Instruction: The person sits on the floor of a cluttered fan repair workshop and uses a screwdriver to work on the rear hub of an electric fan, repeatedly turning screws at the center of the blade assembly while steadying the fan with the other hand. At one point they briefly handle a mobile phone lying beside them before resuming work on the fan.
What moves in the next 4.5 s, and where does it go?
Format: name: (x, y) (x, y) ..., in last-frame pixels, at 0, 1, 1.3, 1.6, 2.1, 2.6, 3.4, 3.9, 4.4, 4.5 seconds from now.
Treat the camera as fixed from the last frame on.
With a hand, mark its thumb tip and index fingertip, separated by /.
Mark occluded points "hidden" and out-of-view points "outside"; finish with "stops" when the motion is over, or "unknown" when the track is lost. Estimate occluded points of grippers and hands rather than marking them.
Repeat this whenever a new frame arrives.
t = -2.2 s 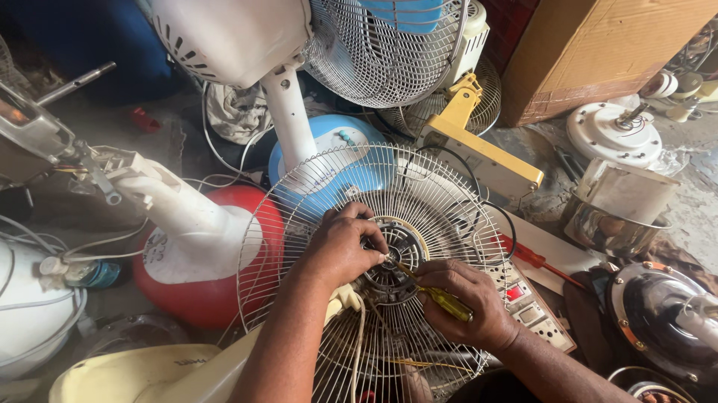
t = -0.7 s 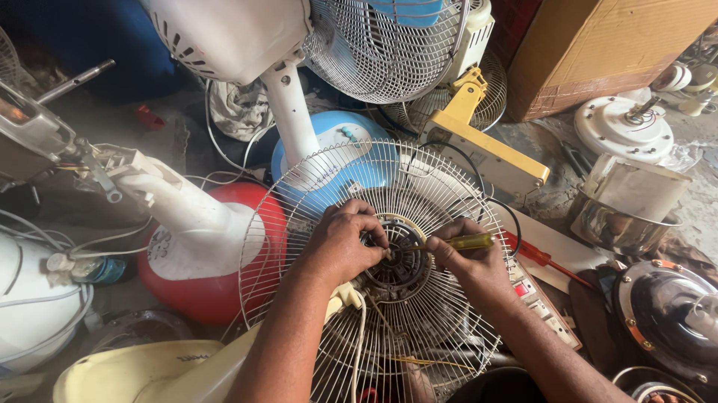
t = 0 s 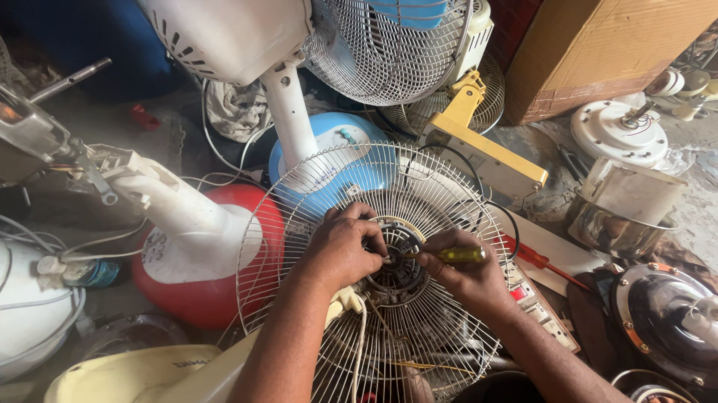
yellow-handled screwdriver: (451, 255) (440, 293) (432, 294) (442, 295) (443, 290) (445, 286) (453, 254) (410, 211) (375, 221) (401, 205)
left hand: (376, 266)/(378, 257) (384, 257)/(375, 212) (384, 258)/(374, 215) (382, 260)/(374, 214) (380, 260)/(373, 215) (381, 263)/(372, 214) (379, 263)/(372, 215) (384, 264)/(374, 213) (387, 255)/(379, 217) (385, 252)/(381, 213)
right hand: (420, 262)/(425, 257) (418, 295)/(409, 284) (416, 302)/(405, 288) (414, 292)/(407, 284) (417, 290)/(412, 281) (416, 284)/(410, 271) (425, 261)/(428, 257) (393, 233)/(407, 231) (373, 235)/(386, 233) (393, 228)/(409, 228)

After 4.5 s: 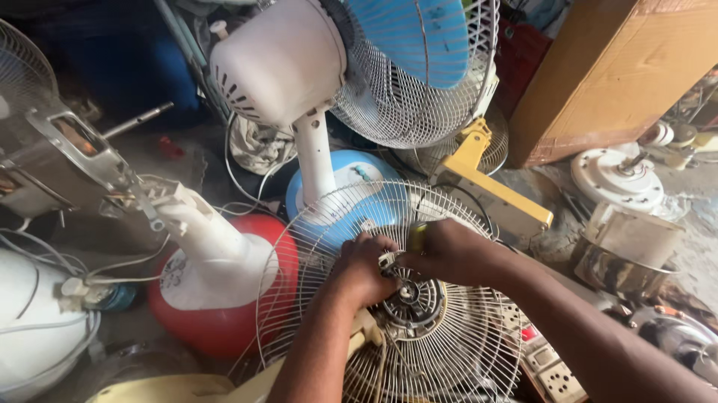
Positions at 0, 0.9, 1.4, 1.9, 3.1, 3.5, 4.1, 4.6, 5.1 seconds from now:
yellow-handled screwdriver: (415, 242) (459, 266) (470, 264) (465, 271) (469, 281) (474, 294) (471, 302) (453, 341) (450, 348)
left hand: (397, 287)/(393, 249) (399, 299)/(393, 251) (402, 300)/(395, 251) (402, 301)/(395, 252) (399, 301)/(395, 252) (400, 301)/(395, 253) (400, 301)/(392, 251) (400, 298)/(392, 249) (402, 291)/(392, 251)
right hand: (408, 264)/(422, 264) (440, 269)/(437, 271) (449, 266)/(446, 269) (445, 272)/(442, 274) (448, 286)/(444, 284) (448, 300)/(444, 292) (442, 309)/(437, 303) (429, 332)/(425, 321) (426, 333)/(421, 322)

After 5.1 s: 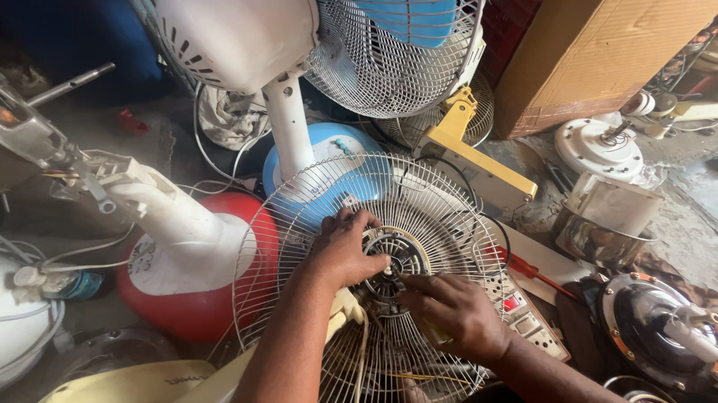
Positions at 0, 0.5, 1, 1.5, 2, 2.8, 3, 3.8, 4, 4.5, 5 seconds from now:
yellow-handled screwdriver: (432, 321) (450, 268) (440, 217) (439, 223) (442, 222) (438, 222) (439, 221) (440, 223) (441, 223) (440, 222) (437, 239)
left hand: (384, 267)/(373, 225) (367, 242)/(359, 227) (370, 262)/(377, 259) (374, 268)/(380, 270) (379, 270)/(383, 263) (379, 275)/(379, 266) (379, 275)/(380, 265) (358, 264)/(371, 266) (356, 274)/(367, 273) (351, 275)/(367, 274) (343, 243)/(346, 232)
right hand: (408, 307)/(403, 297) (427, 266)/(427, 260) (433, 210)/(423, 215) (436, 216)/(424, 218) (439, 215)/(425, 217) (435, 216)/(420, 219) (435, 215)/(420, 218) (433, 218)/(424, 219) (431, 219)/(424, 219) (427, 219)/(421, 220) (414, 248)/(414, 249)

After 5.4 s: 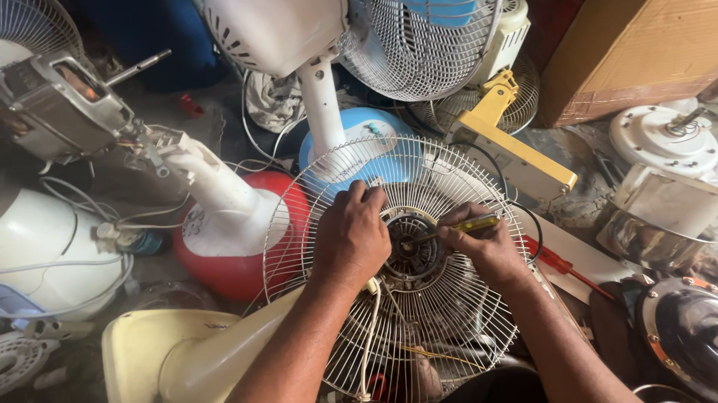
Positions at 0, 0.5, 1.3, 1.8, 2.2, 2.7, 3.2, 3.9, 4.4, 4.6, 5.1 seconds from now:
yellow-handled screwdriver: (464, 226) (469, 234) (477, 229) (466, 224) (468, 223) (466, 221) (471, 209) (468, 212) (470, 211) (470, 211) (465, 216)
left hand: (377, 218)/(378, 204) (381, 218)/(380, 202) (380, 215)/(383, 199) (379, 215)/(381, 202) (378, 217)/(380, 203) (376, 215)/(371, 195) (361, 205)/(330, 183) (363, 208)/(335, 184) stops
right hand: (443, 233)/(445, 229) (444, 242)/(448, 236) (453, 237)/(453, 232) (440, 237)/(440, 231) (446, 230)/(450, 224) (452, 225)/(446, 225) (467, 211)/(471, 193) (461, 214)/(466, 197) (466, 213)/(471, 197) (464, 214)/(469, 198) (456, 219)/(463, 213)

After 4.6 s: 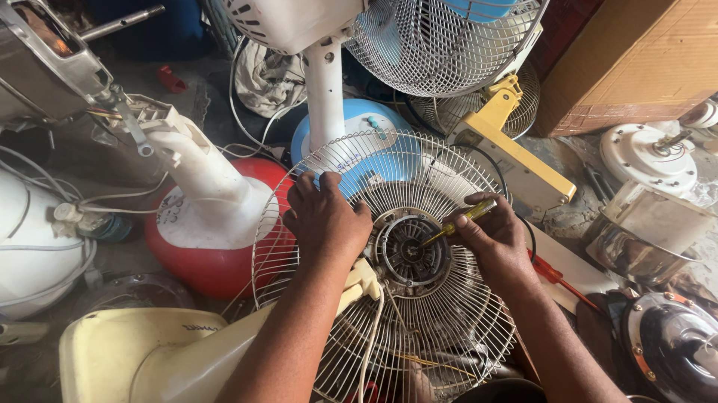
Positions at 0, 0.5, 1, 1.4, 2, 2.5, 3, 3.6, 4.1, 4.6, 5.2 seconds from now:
yellow-handled screwdriver: (468, 215) (462, 219) (471, 215) (466, 217) (467, 217) (474, 218) (468, 217) (466, 222) (470, 220) (469, 222) (459, 235)
right hand: (462, 218)/(466, 201) (454, 222)/(460, 216) (466, 218)/(472, 201) (459, 221)/(461, 213) (462, 221)/(464, 213) (468, 216)/(472, 211) (459, 222)/(464, 214) (451, 223)/(460, 221) (454, 221)/(467, 222) (460, 217)/(468, 216) (443, 241)/(455, 227)

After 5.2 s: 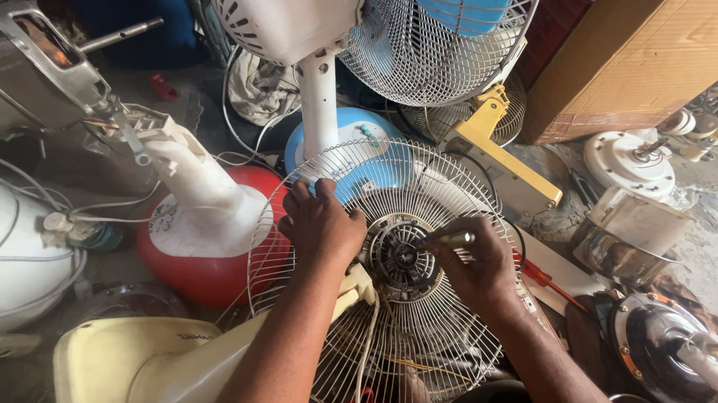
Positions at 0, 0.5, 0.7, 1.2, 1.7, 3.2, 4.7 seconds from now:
yellow-handled screwdriver: (451, 241) (433, 299) (439, 303) (447, 315) (453, 307) (446, 322) (448, 213)
right hand: (435, 247)/(447, 233) (437, 320)/(431, 313) (435, 321)/(435, 312) (426, 302)/(417, 280) (431, 300)/(432, 281) (422, 304)/(419, 287) (428, 226)/(431, 230)

